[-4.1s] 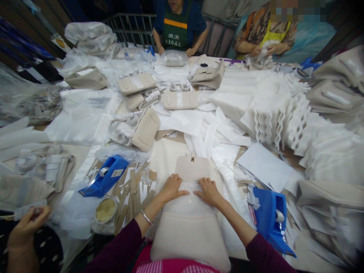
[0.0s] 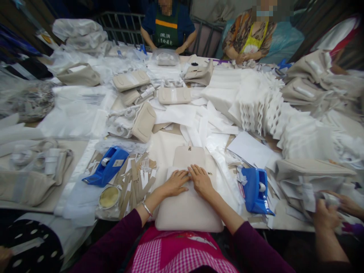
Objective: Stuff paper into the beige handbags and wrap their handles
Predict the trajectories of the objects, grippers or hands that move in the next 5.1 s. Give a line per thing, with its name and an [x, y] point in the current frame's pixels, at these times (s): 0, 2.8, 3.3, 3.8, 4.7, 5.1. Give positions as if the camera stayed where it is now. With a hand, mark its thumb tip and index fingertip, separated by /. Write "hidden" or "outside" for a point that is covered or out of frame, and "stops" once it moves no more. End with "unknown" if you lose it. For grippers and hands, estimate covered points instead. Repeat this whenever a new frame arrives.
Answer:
thin white protective sheet: [187, 180] hidden hidden [200, 172] [184, 182] [184, 182]
right hand: [194, 178]/[189, 169] [356, 142]/outside unknown

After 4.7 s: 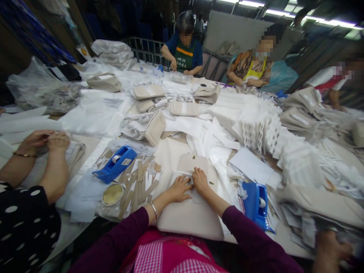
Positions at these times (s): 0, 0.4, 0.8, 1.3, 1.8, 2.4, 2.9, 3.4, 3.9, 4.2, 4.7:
beige flap handbag: [191, 202] [191, 202] [191, 202] [191, 202] [191, 202] [191, 202] [191, 202] [192, 186] [190, 185] [192, 189] [193, 193]
thin white protective sheet: [188, 187] [188, 187] [189, 187] [193, 189] [193, 190] [193, 189] [194, 190] [197, 184] [196, 186] [197, 187] [196, 194]
left hand: [191, 199]/[194, 188] [191, 199]/[194, 187] [191, 199]/[195, 187] [192, 199]/[194, 187] [191, 199]/[194, 184] [191, 197]/[196, 183] [190, 189]/[194, 182] stops
right hand: [195, 176]/[193, 177] [193, 178]/[191, 176] [191, 177]/[189, 176] [192, 177]/[187, 175] [195, 177]/[189, 177] [193, 178]/[189, 177] [201, 179]/[200, 174] [205, 163]/[206, 157] [201, 153]/[205, 151] [196, 158]/[199, 157] [192, 169]/[194, 169]

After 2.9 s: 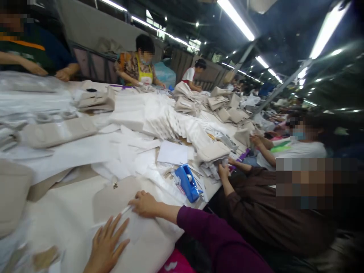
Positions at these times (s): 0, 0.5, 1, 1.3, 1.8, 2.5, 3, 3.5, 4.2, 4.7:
beige flap handbag: [134, 231] [131, 224] [127, 226] [131, 229] [135, 232] [130, 260] [129, 259] [129, 263] [139, 255] [139, 260]
thin white protective sheet: [130, 231] [131, 221] [130, 224] [134, 223] [137, 230] hidden hidden hidden hidden hidden
left hand: [123, 237]/[127, 221] [124, 237]/[127, 221] [124, 237]/[127, 221] [123, 237]/[127, 221] [122, 238]/[125, 223] [126, 241]/[127, 225] [128, 251]/[128, 229] [129, 250]/[125, 232] [136, 266]/[131, 254] [135, 272]/[134, 266]
right hand: [132, 211]/[130, 205] [130, 187]/[128, 180] [118, 182]/[124, 174] [107, 198]/[114, 190] [108, 216]/[111, 212] [110, 223]/[113, 210] [108, 224]/[115, 218] [117, 229]/[125, 227] [123, 243]/[129, 239] [119, 251]/[130, 240]

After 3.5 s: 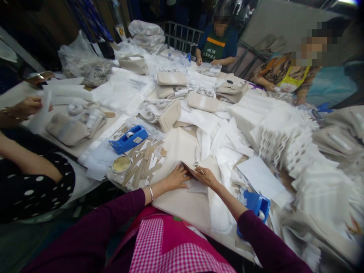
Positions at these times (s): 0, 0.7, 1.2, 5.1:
beige flap handbag: [183, 193] [189, 198] [187, 201] hidden
left hand: [187, 188]/[192, 178] [188, 200]/[189, 191] [185, 202]/[186, 199] unknown
right hand: [194, 172]/[195, 176] [190, 181]/[193, 184] [187, 182]/[193, 185] unknown

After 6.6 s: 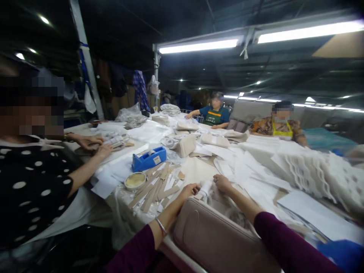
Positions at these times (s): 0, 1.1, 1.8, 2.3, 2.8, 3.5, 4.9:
brown hang tag with string: hidden hidden [173, 148] [218, 158] [309, 261] outside outside
right hand: [216, 183]/[211, 177] [237, 199]/[228, 194] [229, 190]/[222, 185] [221, 172]/[230, 164] [359, 243]/[348, 250] outside outside

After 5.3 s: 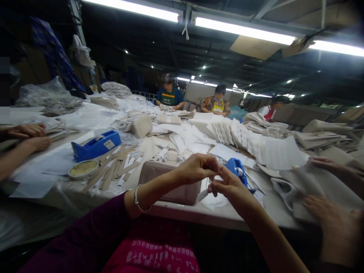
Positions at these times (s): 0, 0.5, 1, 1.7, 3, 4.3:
brown hang tag with string: [204, 194] [202, 175] [206, 155] [183, 150] [182, 144] hidden
left hand: [219, 176]/[217, 176] [215, 155]/[212, 152] [191, 139]/[191, 138] [175, 154]/[177, 153] [176, 147]/[175, 144] [175, 143]/[175, 142]
right hand: [211, 184]/[211, 173] [207, 160]/[204, 154] [199, 140]/[198, 143] [180, 153]/[180, 153] [181, 146]/[180, 145] [175, 147]/[177, 146]

